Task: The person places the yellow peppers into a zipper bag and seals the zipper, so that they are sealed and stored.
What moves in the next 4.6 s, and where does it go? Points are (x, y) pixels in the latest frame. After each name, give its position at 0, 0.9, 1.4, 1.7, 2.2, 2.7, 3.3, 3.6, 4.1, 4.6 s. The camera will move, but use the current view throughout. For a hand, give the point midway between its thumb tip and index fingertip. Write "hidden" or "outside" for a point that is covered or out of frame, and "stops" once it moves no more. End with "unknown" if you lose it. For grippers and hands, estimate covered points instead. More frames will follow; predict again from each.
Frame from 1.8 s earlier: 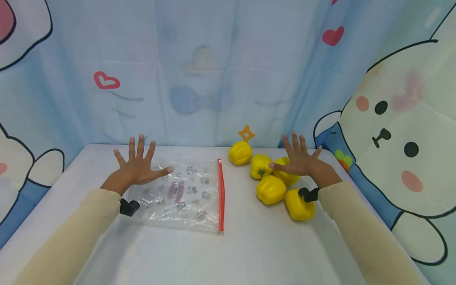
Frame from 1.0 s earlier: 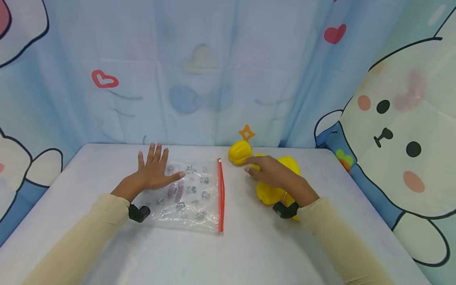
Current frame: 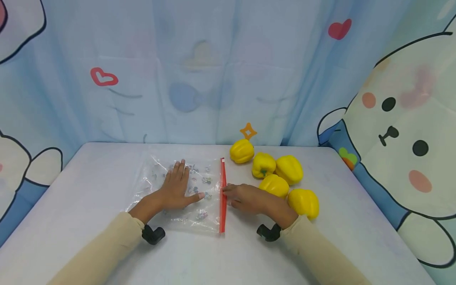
clear zipper bag with red seal: (180, 195) (180, 194) (179, 194) (178, 194) (177, 194) (177, 192) (176, 191) (176, 192) (177, 191) (176, 185)

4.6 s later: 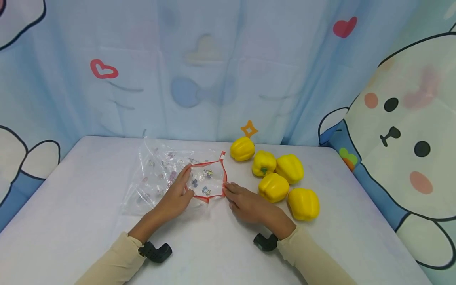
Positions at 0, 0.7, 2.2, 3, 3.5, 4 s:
yellow bell pepper: (274, 188) (274, 188) (274, 187) (269, 189) (261, 192) (252, 191)
right hand: (238, 196) (260, 175) (286, 175) (279, 179) (271, 181) (263, 181)

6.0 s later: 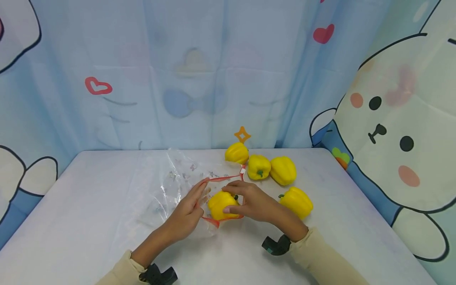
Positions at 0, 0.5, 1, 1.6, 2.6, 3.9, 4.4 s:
yellow bell pepper: (223, 206) (224, 204) (220, 201) (216, 200) (212, 197) stops
left hand: (220, 190) (218, 187) (215, 186) (212, 184) stops
right hand: (236, 198) (236, 194) (237, 191) (235, 187) (251, 171) (272, 162) (271, 163)

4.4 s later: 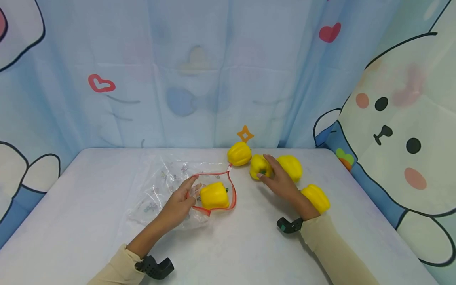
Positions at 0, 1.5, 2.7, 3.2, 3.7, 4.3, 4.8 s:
yellow bell pepper: (261, 167) (257, 169) (248, 173) (245, 181) (243, 190) (235, 191) (228, 193)
right hand: (273, 164) (274, 164) (265, 167) (263, 173) (261, 181) (253, 183) (246, 185)

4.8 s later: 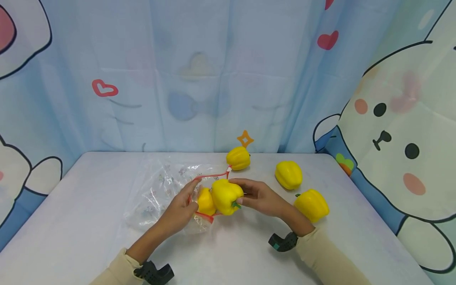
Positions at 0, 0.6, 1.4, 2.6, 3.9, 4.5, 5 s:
clear zipper bag with red seal: (178, 197) (178, 197) (175, 198) (176, 197) (182, 190) stops
yellow bell pepper: (206, 202) (206, 202) (206, 202) (206, 202) (179, 200) (182, 200) (185, 199)
yellow bell pepper: (227, 197) (219, 198) (212, 200) (212, 199) (203, 187) stops
left hand: (213, 188) (214, 188) (212, 187) (212, 186) (199, 170) stops
right hand: (245, 189) (237, 191) (234, 197) (232, 195) (250, 179) (263, 188) (284, 187)

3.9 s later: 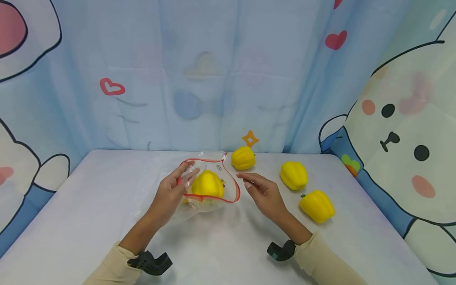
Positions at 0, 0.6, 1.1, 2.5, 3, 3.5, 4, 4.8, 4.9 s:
yellow bell pepper: (317, 207) (317, 207) (317, 207) (317, 206) (317, 206) (317, 206) (309, 204) (282, 197) (277, 197)
right hand: (255, 178) (268, 188) (289, 187) (329, 193) (327, 194) (325, 196) (317, 194) (291, 189) (288, 189)

